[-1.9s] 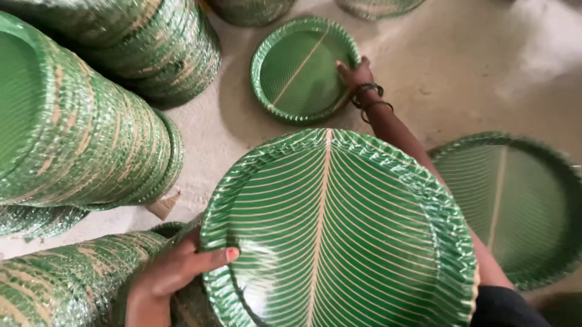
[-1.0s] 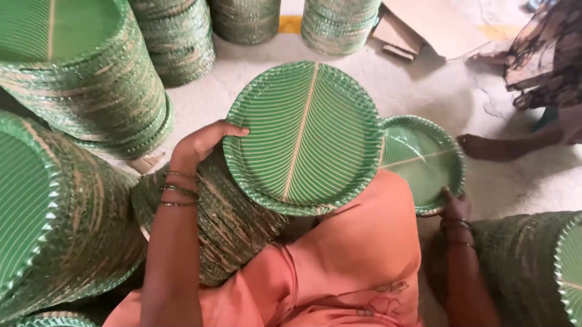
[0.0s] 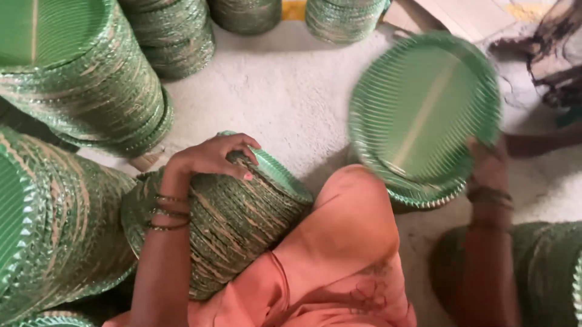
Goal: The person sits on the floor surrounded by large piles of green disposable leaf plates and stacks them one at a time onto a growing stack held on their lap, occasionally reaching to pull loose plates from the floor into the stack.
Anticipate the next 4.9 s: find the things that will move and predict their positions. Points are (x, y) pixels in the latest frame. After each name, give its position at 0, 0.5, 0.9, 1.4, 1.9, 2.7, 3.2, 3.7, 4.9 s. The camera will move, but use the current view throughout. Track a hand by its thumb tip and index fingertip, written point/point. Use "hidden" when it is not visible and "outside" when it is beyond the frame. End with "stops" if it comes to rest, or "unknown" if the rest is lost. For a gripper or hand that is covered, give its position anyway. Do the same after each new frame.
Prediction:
long stack of green leaf plates: (223, 218) (226, 216) (240, 216) (242, 212) (240, 218) (233, 216) (234, 219) (233, 220) (236, 217)
bunch of green leaf plates: (425, 114) (434, 151) stops
bunch of green leaf plates: hidden hidden hidden hidden (288, 167) (297, 145) (286, 149) (288, 147) (283, 136)
left hand: (251, 176)/(260, 149) (258, 169)/(264, 157) (263, 169)/(264, 140) (268, 167)/(259, 146) (259, 164)/(250, 149) (262, 159)/(267, 132) (262, 157)/(255, 123) (268, 166)/(252, 128) (270, 165)/(248, 122)
right hand: (469, 142)/(469, 135) (474, 171)/(509, 159) (302, 188)/(298, 173) (294, 162)/(296, 152) (297, 166)/(295, 153) (310, 138)/(299, 117) (287, 166)/(279, 139) (299, 153)/(290, 128) (305, 143)/(287, 130)

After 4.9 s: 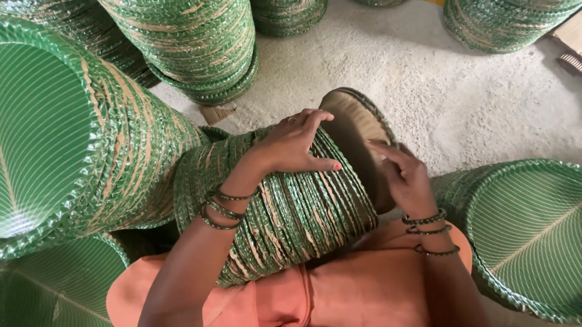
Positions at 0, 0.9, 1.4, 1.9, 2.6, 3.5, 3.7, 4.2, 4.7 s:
long stack of green leaf plates: (276, 205) (273, 207) (272, 206) (268, 207) (272, 205) (263, 207) (264, 205) (267, 203) (271, 204)
bunch of green leaf plates: (362, 145) (356, 145) (360, 145) (360, 150) (352, 147) (342, 137) (339, 55) (337, 74) (337, 74)
left hand: (336, 172)/(329, 114) (335, 166)/(326, 113) (338, 160)/(325, 120) (339, 156)/(320, 111) (339, 147)/(319, 99) (327, 151)/(325, 126) (320, 143)/(319, 139) (320, 155)/(322, 129) (333, 161)/(322, 100)
right hand: (384, 162)/(370, 140) (371, 176)/(367, 145) (372, 172)/(370, 143) (383, 166)/(370, 140) (354, 180)/(351, 158) (350, 156)/(389, 107) (345, 101)/(360, 60) (346, 175)/(341, 159) (365, 182)/(356, 164)

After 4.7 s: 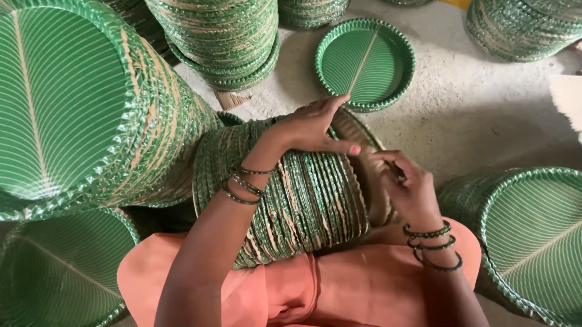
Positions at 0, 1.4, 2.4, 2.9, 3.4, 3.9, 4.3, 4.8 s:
long stack of green leaf plates: (286, 191) (283, 189) (284, 188) (284, 185) (285, 185) (283, 183) (267, 190) (272, 186)
bunch of green leaf plates: hidden hidden hidden hidden hidden (368, 147) (370, 151) (457, 13)
left hand: (353, 152)/(345, 92) (357, 141)/(342, 83) (367, 127)/(343, 76) (371, 118)/(346, 72) (371, 116)/(345, 72) (368, 109)/(342, 73) (362, 140)/(346, 92) (329, 133)/(336, 118)
right hand: (382, 176)/(375, 158) (360, 183)/(360, 165) (369, 180)/(367, 163) (367, 176)/(367, 165) (359, 186)/(363, 166) (357, 181)/(361, 159) (370, 158)/(406, 122) (444, 55)/(467, 24)

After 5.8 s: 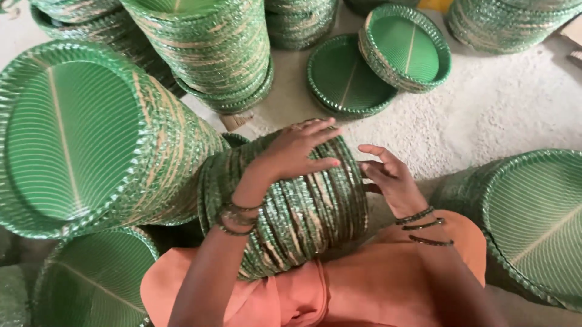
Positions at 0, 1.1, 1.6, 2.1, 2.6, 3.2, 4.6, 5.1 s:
left hand: (336, 166)/(339, 131) (325, 164)/(323, 126) (324, 164)/(321, 128) (323, 159)/(315, 119) (323, 158)/(312, 120) (323, 159)/(314, 124) (324, 156)/(312, 120) (324, 155)/(310, 118)
right hand: (365, 166)/(360, 151) (357, 173)/(350, 156) (366, 167)/(355, 150) (364, 167)/(358, 146) (346, 179)/(342, 156) (361, 168)/(351, 149) (343, 178)/(335, 163) (336, 190)/(334, 173)

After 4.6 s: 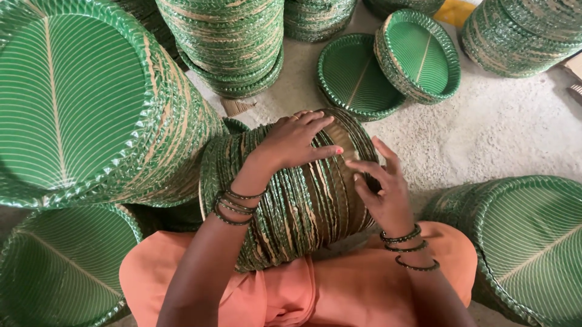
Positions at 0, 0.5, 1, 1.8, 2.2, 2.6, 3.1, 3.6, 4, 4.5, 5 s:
long stack of green leaf plates: (284, 191) (283, 191) (282, 191) (269, 200) (276, 196) (282, 195) (274, 195) stops
bunch of green leaf plates: hidden hidden (358, 161) (431, 139) (410, 142) stops
left hand: (339, 154)/(328, 115) (339, 153)/(326, 113) (337, 151)/(324, 112) (331, 145)/(317, 119) (323, 155)/(322, 117) (320, 156)/(319, 115) (333, 143)/(316, 105) (330, 130)/(310, 101) (329, 121)/(308, 101) stops
right hand: (355, 178)/(349, 162) (347, 189)/(348, 172) (356, 181)/(353, 161) (423, 173)/(449, 162) (365, 156)/(373, 149) (356, 170)/(351, 161) (331, 189)/(333, 168) (338, 185)/(334, 171) (323, 195)/(327, 177) (329, 190)/(328, 178) (329, 189)/(327, 176)

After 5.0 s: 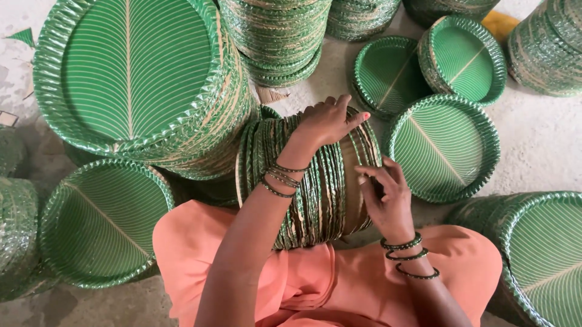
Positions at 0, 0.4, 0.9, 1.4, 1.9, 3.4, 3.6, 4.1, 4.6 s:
long stack of green leaf plates: (306, 180) (307, 180) (304, 180) (305, 181) (303, 180) (281, 187) (283, 187) (292, 185) (301, 189)
bunch of green leaf plates: hidden hidden hidden hidden (351, 169) (386, 117) (377, 55) (357, 78) (357, 78)
left hand: (366, 114)/(345, 95) (366, 112)/(344, 95) (366, 112)/(343, 95) (366, 115)/(341, 97) (364, 115)/(339, 99) (314, 155)/(321, 132) (318, 154)/(318, 137) (318, 153)/(324, 135) (328, 158)/(331, 123)
right hand: (362, 180)/(361, 167) (362, 184)/(361, 172) (352, 188)/(356, 171) (349, 191)/(354, 170) (353, 190)/(351, 168) (403, 154)/(470, 95) (396, 103)/(391, 91) (349, 161)/(340, 146) (350, 185)/(342, 171)

